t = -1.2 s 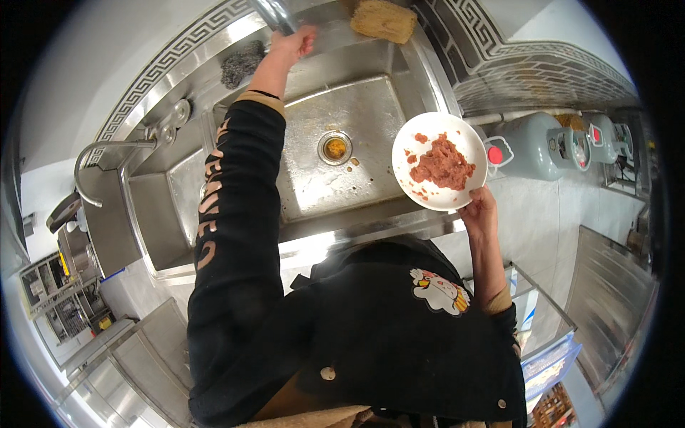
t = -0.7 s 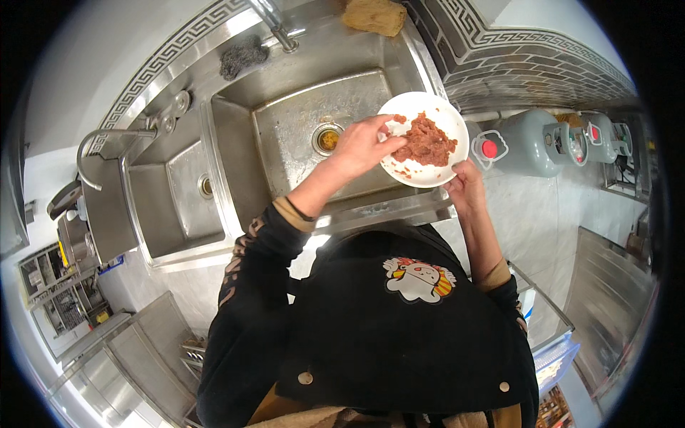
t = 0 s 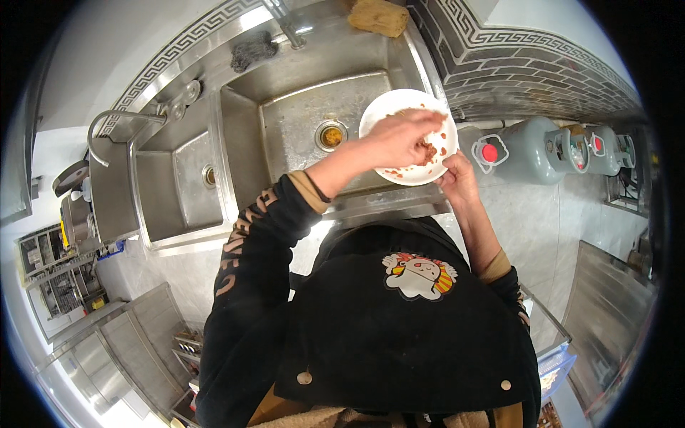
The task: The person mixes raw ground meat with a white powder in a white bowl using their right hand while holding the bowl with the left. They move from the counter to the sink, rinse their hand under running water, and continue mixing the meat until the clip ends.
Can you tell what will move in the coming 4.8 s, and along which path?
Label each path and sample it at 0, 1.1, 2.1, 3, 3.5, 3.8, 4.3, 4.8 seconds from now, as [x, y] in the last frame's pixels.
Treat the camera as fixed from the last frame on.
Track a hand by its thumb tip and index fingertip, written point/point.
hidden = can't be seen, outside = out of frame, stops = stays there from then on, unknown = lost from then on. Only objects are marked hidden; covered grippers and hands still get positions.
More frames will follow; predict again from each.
white bowl: [409, 137] [430, 148] [400, 171] [407, 179] [404, 187] [412, 188] [416, 190] [414, 180]
raw ground meat: [412, 139] [419, 153] [393, 173] [414, 176] [407, 199] [411, 197] [393, 186] [400, 193]
left hand: [422, 149]/[437, 134] [432, 148]/[434, 135] [403, 168]/[415, 146] [406, 185]/[423, 159] [419, 181]/[426, 159] [432, 221]/[438, 213] [406, 185]/[412, 173] [404, 185]/[407, 183]
right hand: [446, 160]/[436, 144] [463, 172]/[454, 157] [425, 203]/[423, 183] [430, 214]/[429, 193] [429, 222]/[427, 201] [435, 224]/[433, 203] [438, 222]/[433, 207] [431, 209]/[430, 196]

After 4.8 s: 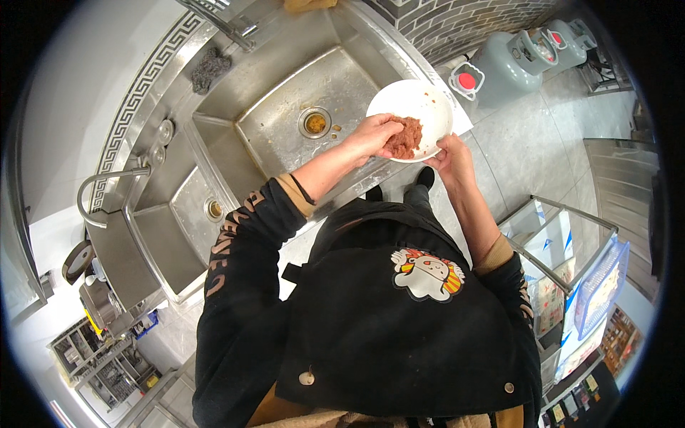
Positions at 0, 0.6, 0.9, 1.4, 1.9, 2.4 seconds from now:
white bowl: [410, 120] [389, 115] [385, 122] [392, 126] [396, 120] [407, 116]
raw ground meat: [402, 136] [396, 123] [400, 121] [396, 117] [409, 131] [390, 119]
left hand: [404, 125]/[405, 126] [390, 146]/[413, 113] [409, 136]/[414, 131] [402, 119]/[404, 98] [429, 140]/[433, 131] [403, 138]/[407, 133]
right hand: [439, 139]/[432, 130] [434, 129]/[425, 121] [430, 138]/[421, 130] [433, 140]/[421, 131] [442, 123]/[428, 124] [448, 126]/[437, 123]

